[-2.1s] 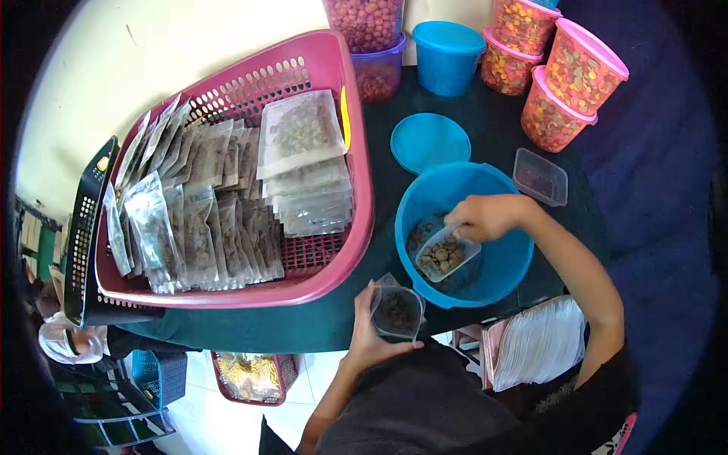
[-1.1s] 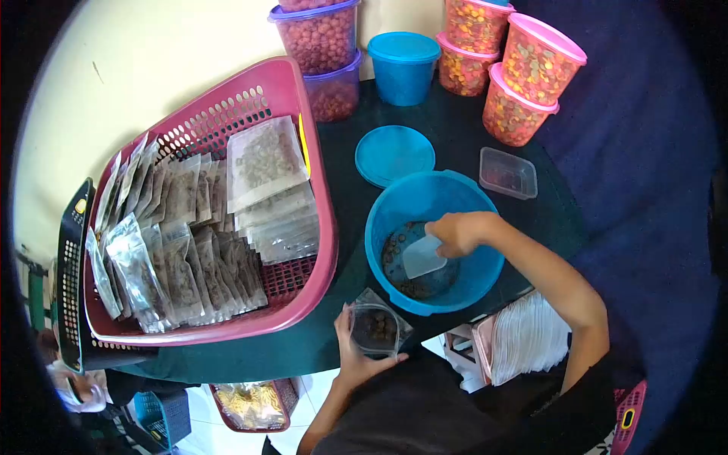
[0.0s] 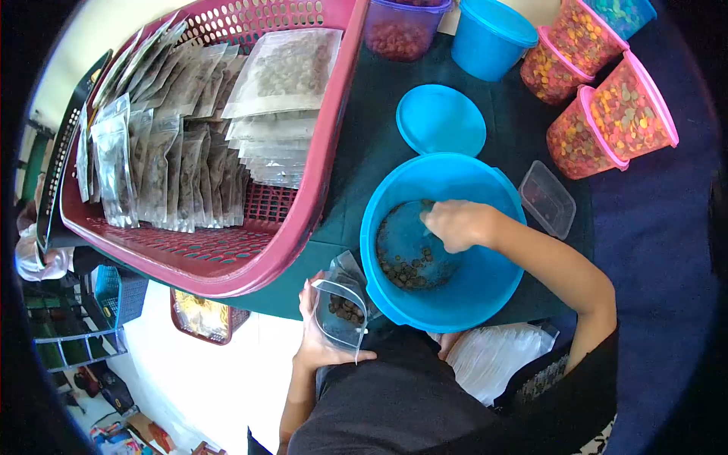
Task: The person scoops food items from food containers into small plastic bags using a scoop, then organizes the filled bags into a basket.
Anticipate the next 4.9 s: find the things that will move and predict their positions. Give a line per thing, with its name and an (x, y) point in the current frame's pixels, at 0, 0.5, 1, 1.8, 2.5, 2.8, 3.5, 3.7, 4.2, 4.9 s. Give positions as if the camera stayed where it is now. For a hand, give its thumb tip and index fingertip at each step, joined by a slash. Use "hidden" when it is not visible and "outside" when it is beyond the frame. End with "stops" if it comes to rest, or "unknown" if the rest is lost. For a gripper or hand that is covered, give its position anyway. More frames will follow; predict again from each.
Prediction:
translucent plastic scoop: (427, 220) (392, 232) (384, 246) (418, 247) (421, 268) (424, 270) (372, 300) (378, 262) (444, 258) (414, 268)
clear zip bag of brown snacks: (344, 305) (340, 307) (334, 304) (341, 305) (315, 292) (318, 294) (345, 306) (341, 321) (340, 305) (332, 304)
left hand: (373, 359)/(305, 279) (337, 317)/(296, 273) (315, 302)/(296, 280) (385, 328)/(319, 290) (331, 319)/(293, 284) (329, 320)/(298, 287) (376, 319)/(333, 297) (369, 318)/(334, 291) (371, 319)/(324, 297) (364, 319)/(317, 298)
right hand: (452, 236)/(437, 223) (416, 241)/(407, 233) (397, 268)/(398, 259) (429, 237)/(421, 231) (428, 248)/(425, 247) (437, 248)/(429, 248) (405, 280)/(414, 266) (356, 330)/(359, 318) (462, 246)/(462, 243) (421, 252)/(413, 247)

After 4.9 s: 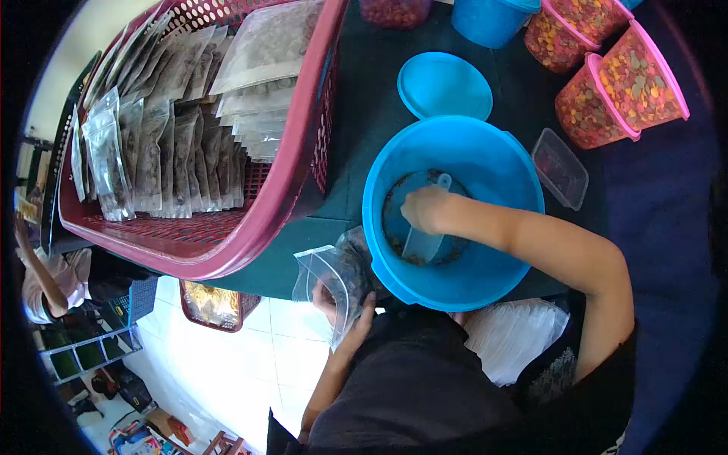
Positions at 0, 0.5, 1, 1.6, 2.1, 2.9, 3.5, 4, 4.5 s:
translucent plastic scoop: (423, 241) (417, 226) (424, 240) (417, 229) (455, 207) (419, 229) (419, 229) hidden hidden
clear zip bag of brown snacks: (338, 283) (334, 282) (332, 284) (351, 279) (347, 282) (333, 269) (286, 301) (265, 337) (247, 343)
left hand: (372, 297)/(322, 278) (371, 296)/(328, 276) (370, 296)/(327, 275) (382, 294)/(338, 267) (389, 290)/(346, 261) (359, 289)/(323, 268) (282, 337)/(279, 298) (269, 370)/(269, 343) (249, 367)/(251, 349)
right hand: (430, 224)/(421, 219) (439, 220)/(433, 208) (437, 218)/(433, 214) (439, 201)/(441, 198) (411, 274)/(414, 250) (463, 218)/(460, 202) (352, 387)/(347, 346) (273, 376)/(279, 340) (255, 370)/(262, 340)

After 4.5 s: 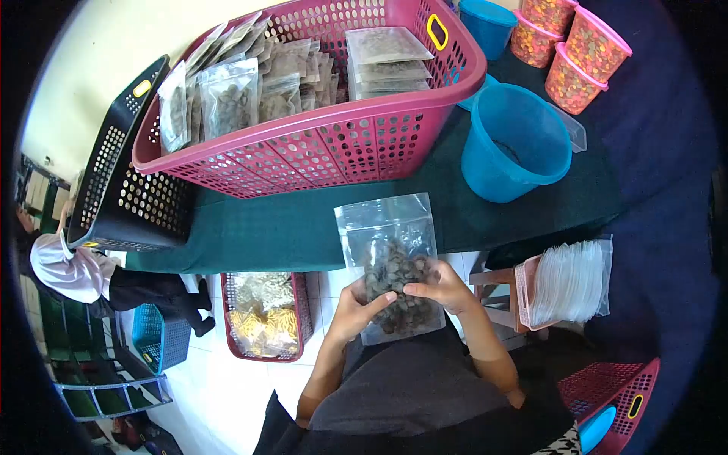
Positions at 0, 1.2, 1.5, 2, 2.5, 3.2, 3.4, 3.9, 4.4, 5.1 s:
clear zip bag of brown snacks: (390, 268) (386, 293) (388, 296) (385, 299) (386, 297) (385, 299) (386, 299) (391, 296) (391, 299) (385, 301)
left hand: (393, 296)/(390, 281) (346, 257)/(348, 259) (345, 260)/(349, 263) (345, 263)/(348, 270) (353, 262)/(358, 266) (363, 262)/(366, 265) (363, 263)/(365, 265) (375, 290)/(378, 273) (378, 298)/(380, 278) (377, 309)/(381, 291)
right hand: (407, 290)/(402, 266) (403, 274)/(399, 262) (417, 254)/(409, 253) (418, 253)/(408, 259) (408, 257)/(403, 258) (397, 260)/(393, 259) (396, 260)/(393, 260) (408, 250)/(401, 240) (400, 264)/(389, 256) (378, 264)/(373, 258)

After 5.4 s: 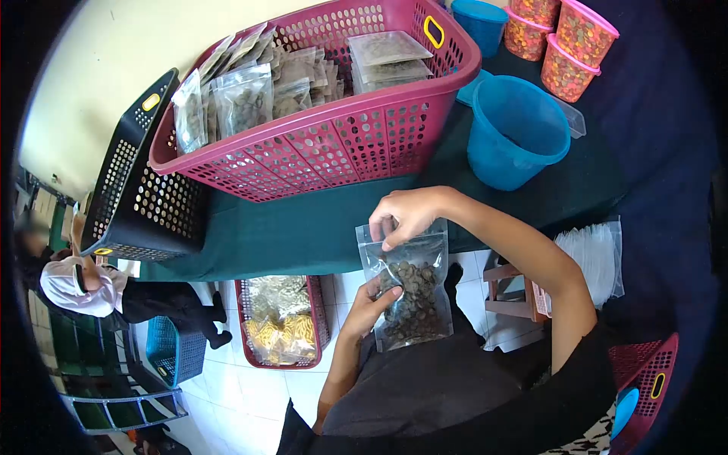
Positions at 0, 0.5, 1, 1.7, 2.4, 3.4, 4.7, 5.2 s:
clear zip bag of brown snacks: (406, 286) (418, 281) (422, 273) (419, 276) (428, 281) (471, 259) (386, 41) (393, 30)
left hand: (401, 290)/(401, 275) (410, 283)/(410, 269) (414, 273)/(413, 262) (411, 281)/(410, 266) (427, 307)/(422, 283) (479, 324)/(454, 290) (370, 40)/(356, 45) (440, 45)/outside
right hand: (391, 245)/(389, 242) (384, 243)/(380, 242) (403, 226)/(394, 226) (421, 236)/(410, 232) (461, 243)/(452, 236) (507, 268)/(477, 231) (478, 157)/(474, 140) (530, 151)/(527, 152)

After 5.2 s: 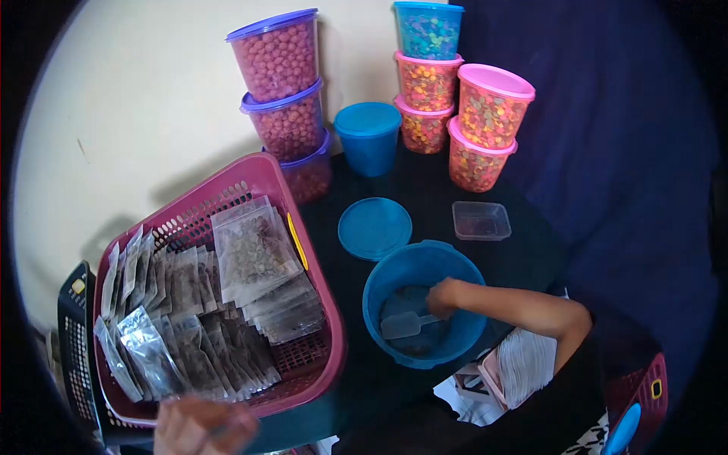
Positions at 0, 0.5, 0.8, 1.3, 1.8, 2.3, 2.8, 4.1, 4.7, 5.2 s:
translucent plastic scoop: (405, 325) (404, 326) (418, 320) (499, 276) (472, 271) (475, 253) (475, 220) stops
large blue plastic tub: (424, 304) (424, 304) (424, 304) (426, 308) (427, 307) (427, 306) (427, 306) (428, 304) (435, 315) (430, 304)
large round blue lid: (374, 229) (374, 229) (374, 229) (374, 229) (374, 229) (374, 229) (374, 229) (401, 198) (432, 307) (426, 295)
left hand: outside/(250, 427) (398, 402)/(373, 383) (403, 374)/(376, 362) (401, 336)/(367, 323) unknown
right hand: (444, 315)/(442, 311) (445, 324)/(436, 319) (442, 312)/(429, 316) (531, 242)/(523, 236) (514, 244)/(510, 238) (510, 231)/(507, 226) (504, 212)/(502, 211) (441, 230)/(438, 222) (485, 350)/(477, 347) (490, 311)/(485, 309)

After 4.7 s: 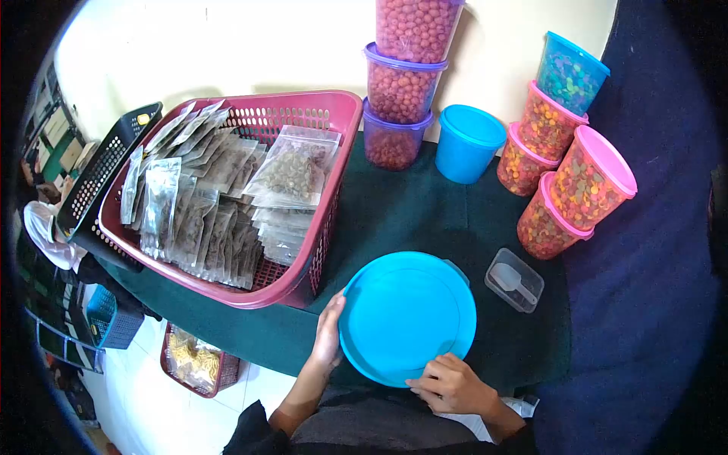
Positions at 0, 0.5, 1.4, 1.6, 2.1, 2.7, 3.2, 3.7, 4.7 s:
large blue plastic tub: (407, 330) (409, 317) (417, 303) (417, 303) (417, 303) (413, 299) (416, 300) (404, 323) (306, 400)
large round blue lid: (407, 320) (411, 307) (420, 295) (420, 295) (420, 295) (418, 291) (421, 294) (409, 319) (311, 406)
left hand: (339, 297)/(352, 289) (353, 315)/(348, 306) (386, 308)/(367, 282) (425, 202)/(422, 198) (406, 198)/(400, 199) (421, 224)/(403, 230) (424, 225)/(404, 237) (366, 287)/(368, 274) (279, 324)/(311, 328)
right hand: (417, 393)/(412, 385) (452, 363)/(448, 358) (535, 292)/(538, 288) (538, 220)/(534, 220) (494, 213)/(494, 217) (436, 229)/(442, 247) (439, 234)/(450, 248) (450, 258)/(464, 276) (373, 407)/(388, 400)

